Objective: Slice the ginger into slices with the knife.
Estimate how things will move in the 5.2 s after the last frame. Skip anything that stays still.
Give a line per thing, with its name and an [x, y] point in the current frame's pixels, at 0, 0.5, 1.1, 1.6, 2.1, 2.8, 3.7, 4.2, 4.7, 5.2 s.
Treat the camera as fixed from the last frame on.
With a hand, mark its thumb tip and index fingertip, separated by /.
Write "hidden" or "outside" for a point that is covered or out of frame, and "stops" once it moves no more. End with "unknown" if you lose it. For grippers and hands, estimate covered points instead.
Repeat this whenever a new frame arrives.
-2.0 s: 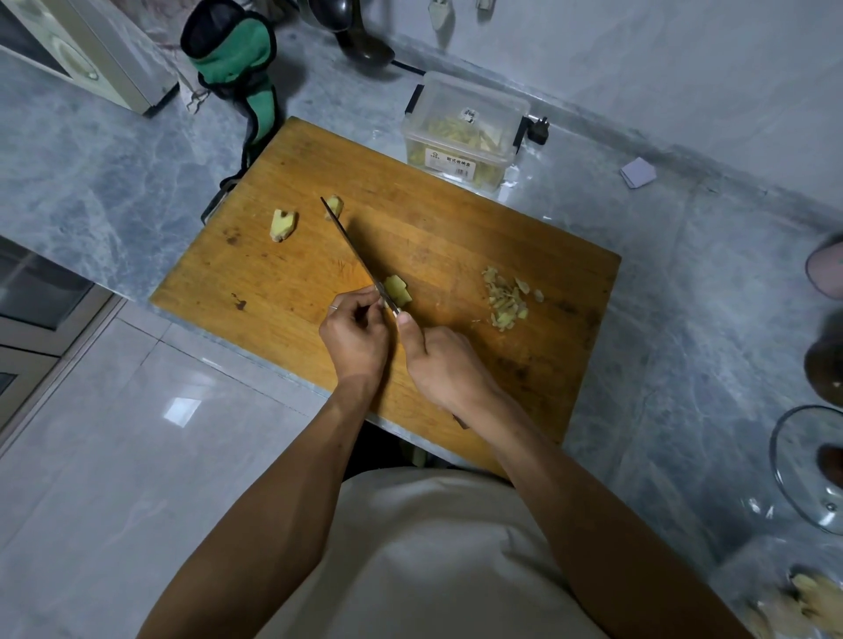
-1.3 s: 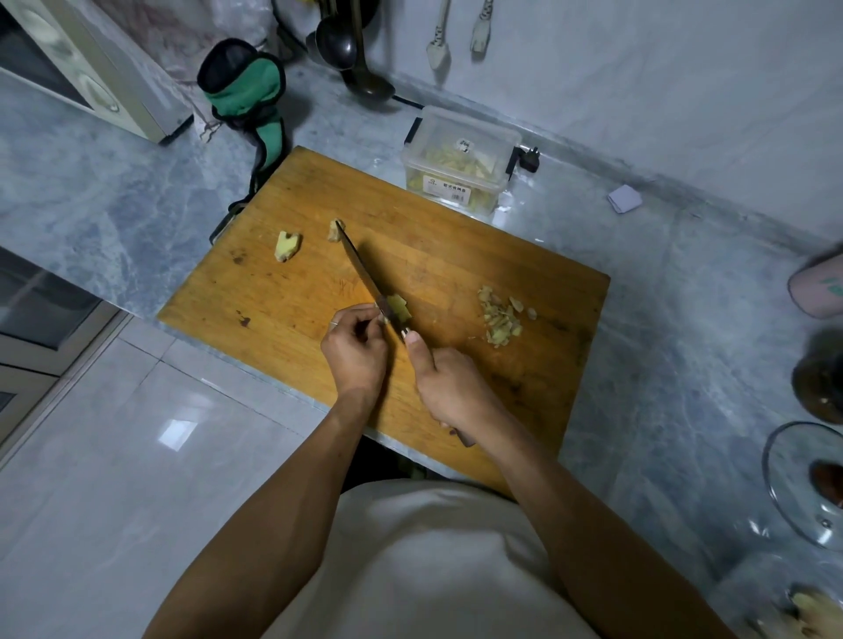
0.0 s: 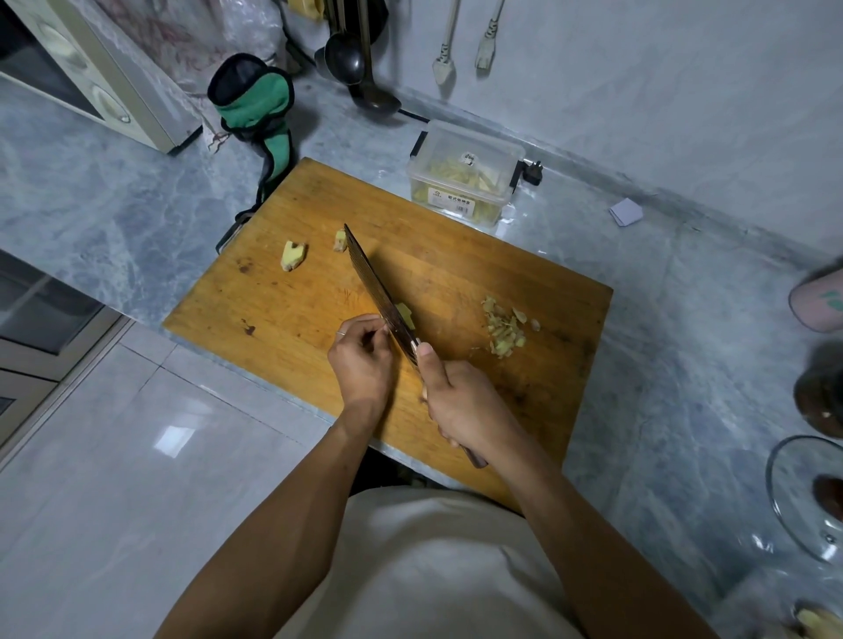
kitchen cleaver: [391, 314] [390, 315] [386, 314] [389, 315] [382, 307] [392, 310] [398, 363] [425, 330] [450, 291] [441, 279]
ginger piece in thin slices: [400, 318] [400, 318] [399, 318] [400, 318] [398, 318] [404, 313] [399, 320] [340, 272] [402, 319] [358, 298]
left hand: [376, 332]/[384, 328] [377, 332]/[386, 327] [374, 335]/[383, 326] [374, 336]/[385, 327] [375, 334]/[384, 327] [374, 340]/[385, 330] [404, 336]/[396, 306] [340, 272]/[338, 267] [383, 329]/[419, 304] [357, 297]/[356, 293]
right hand: [421, 340]/[429, 405] [420, 342]/[428, 406] [415, 341]/[425, 407] [419, 346]/[432, 414] [405, 334]/[418, 400] [418, 324]/[423, 383] [423, 402]/[446, 372] [450, 378]/[485, 378] [471, 337]/[509, 372] [456, 315]/[489, 357]

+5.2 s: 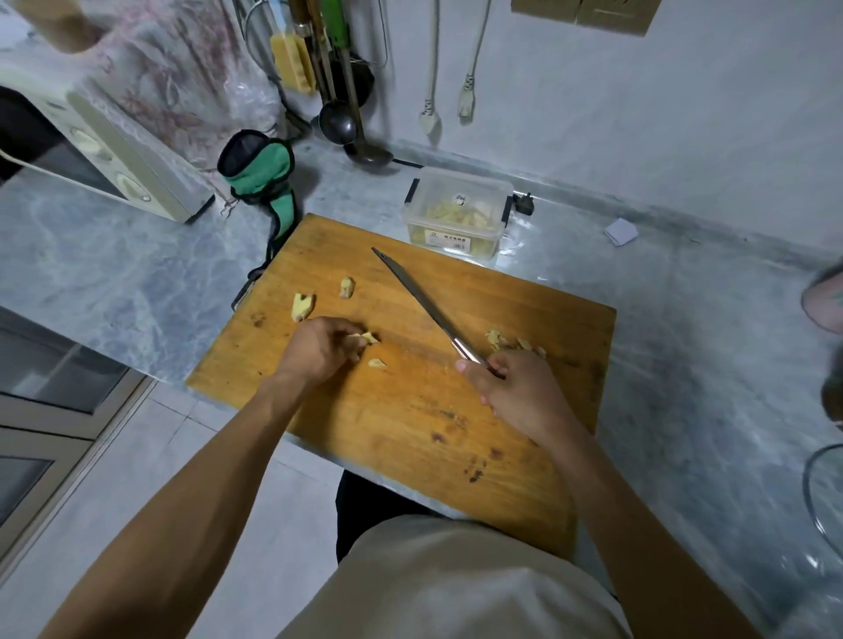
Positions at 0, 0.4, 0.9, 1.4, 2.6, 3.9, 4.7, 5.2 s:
kitchen cleaver: [440, 320] [424, 335] [489, 322] [509, 324] [347, 292] [384, 356] [383, 362] [392, 363]
ginger piece in thin slices: [365, 341] [349, 338] [264, 343] stops
large peeled ginger chunk: [303, 306] [303, 306] [303, 306] [303, 306] [299, 303] [344, 364] [364, 370] [358, 378]
left hand: [364, 341]/[363, 338] [371, 364]/[380, 351] [399, 357]/[401, 354] [415, 363]/[422, 356] [312, 314]/[300, 287] [331, 372]/[341, 351] [354, 376]/[355, 362] [355, 385]/[362, 370]
right hand: [456, 355]/[494, 391] [443, 370]/[487, 406] [509, 358]/[526, 403] [529, 362]/[550, 411] [368, 318]/[384, 372] [416, 372]/[429, 414] [418, 382]/[431, 422] [422, 380]/[430, 419]

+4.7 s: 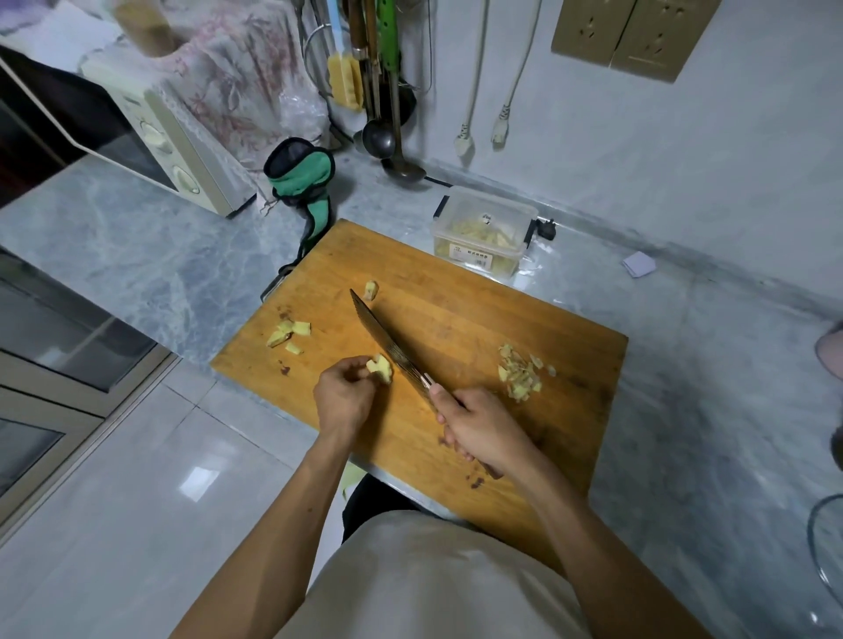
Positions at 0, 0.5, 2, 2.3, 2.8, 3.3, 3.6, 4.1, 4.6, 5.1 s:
kitchen cleaver: [400, 358] [410, 360] [423, 360] [409, 367] [401, 366] [403, 369] [400, 368] [397, 364] stops
left hand: [369, 373]/[372, 359] [370, 380]/[379, 367] [389, 369]/[384, 361] [375, 370]/[379, 366] [374, 377]/[382, 364] stops
right hand: [432, 381]/[440, 421] [436, 380]/[440, 418] [448, 380]/[453, 424] [434, 386]/[442, 429] [435, 390]/[466, 436] [437, 390]/[470, 436] [433, 391]/[453, 438] [429, 390]/[456, 432] [429, 385]/[452, 430] [428, 386]/[449, 432]

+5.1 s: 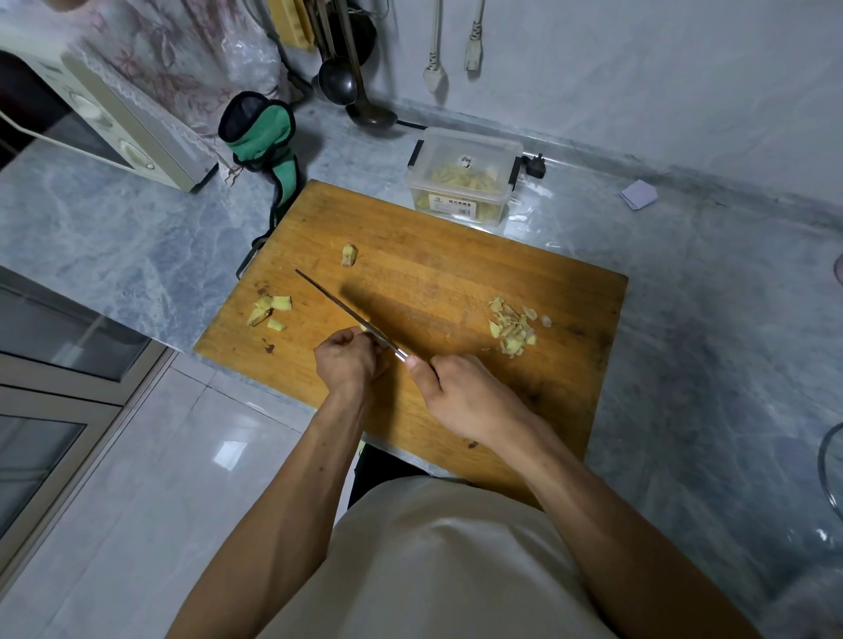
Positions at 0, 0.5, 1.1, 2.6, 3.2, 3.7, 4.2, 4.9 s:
kitchen cleaver: [374, 331] [379, 329] [420, 315] [396, 333] [393, 325] [393, 330] [387, 330] [381, 327]
left hand: [365, 342]/[370, 335] [362, 338]/[366, 331] [357, 332]/[366, 317] [372, 340]/[368, 341] [371, 342]/[370, 332] stops
right hand: [409, 354]/[435, 399] [413, 350]/[434, 396] [458, 340]/[473, 390] [434, 354]/[459, 400] [428, 344]/[443, 393] [428, 351]/[444, 400] [423, 352]/[433, 399] [411, 354]/[428, 400]

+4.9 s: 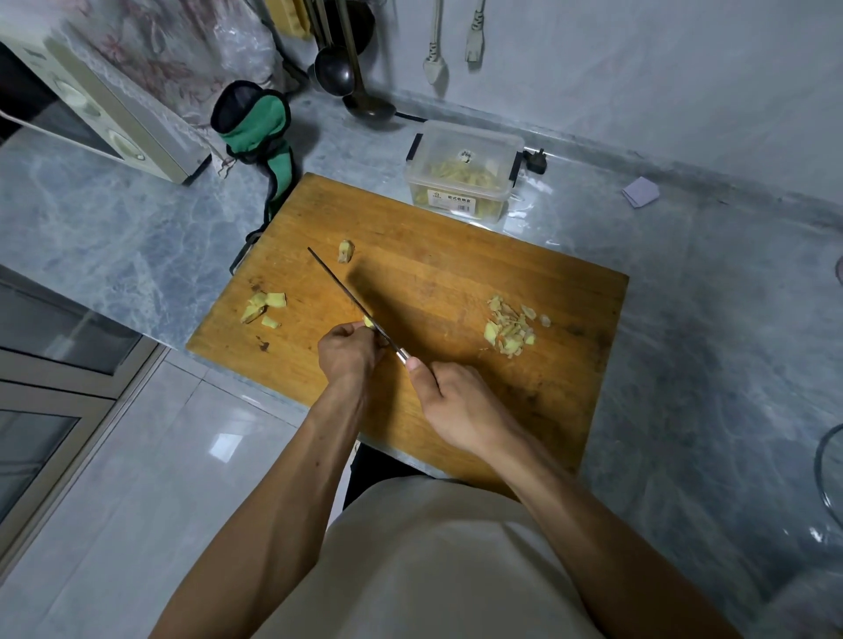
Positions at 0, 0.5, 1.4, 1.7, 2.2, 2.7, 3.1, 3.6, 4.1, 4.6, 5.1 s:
right hand: [409, 356]/[425, 403] [415, 364]/[429, 413] [407, 353]/[423, 407] [408, 358]/[422, 412] [415, 349]/[436, 404] [426, 351]/[428, 411] [422, 357]/[430, 417] [420, 368]/[432, 424] [424, 368]/[435, 421] [419, 367]/[434, 420] [417, 363]/[429, 416]

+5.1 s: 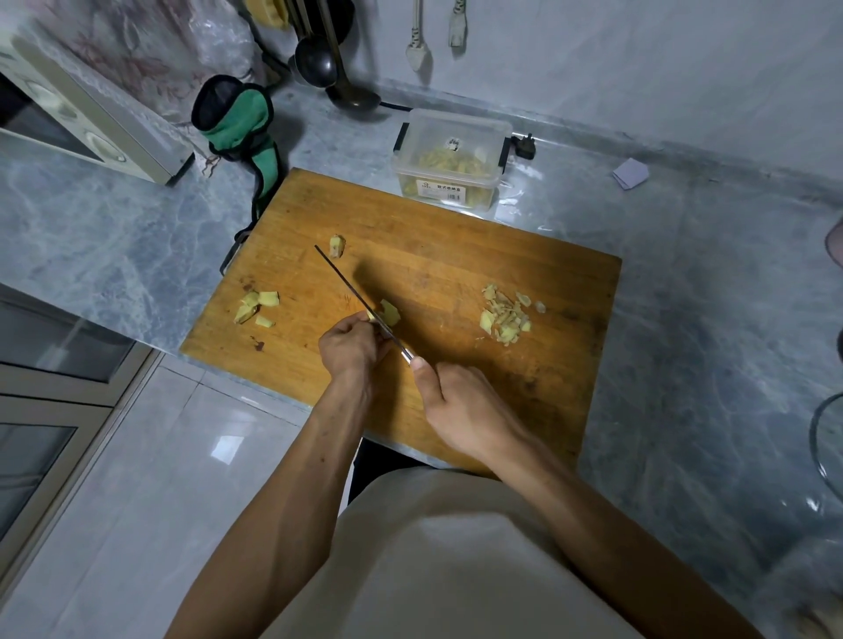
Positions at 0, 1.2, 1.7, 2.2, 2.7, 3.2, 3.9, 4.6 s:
right hand: [414, 355]/[429, 408] [405, 341]/[424, 396] [414, 334]/[433, 387] [425, 340]/[441, 399] [423, 344]/[436, 400] [422, 346]/[428, 392] [412, 352]/[427, 404] [412, 349]/[428, 403]

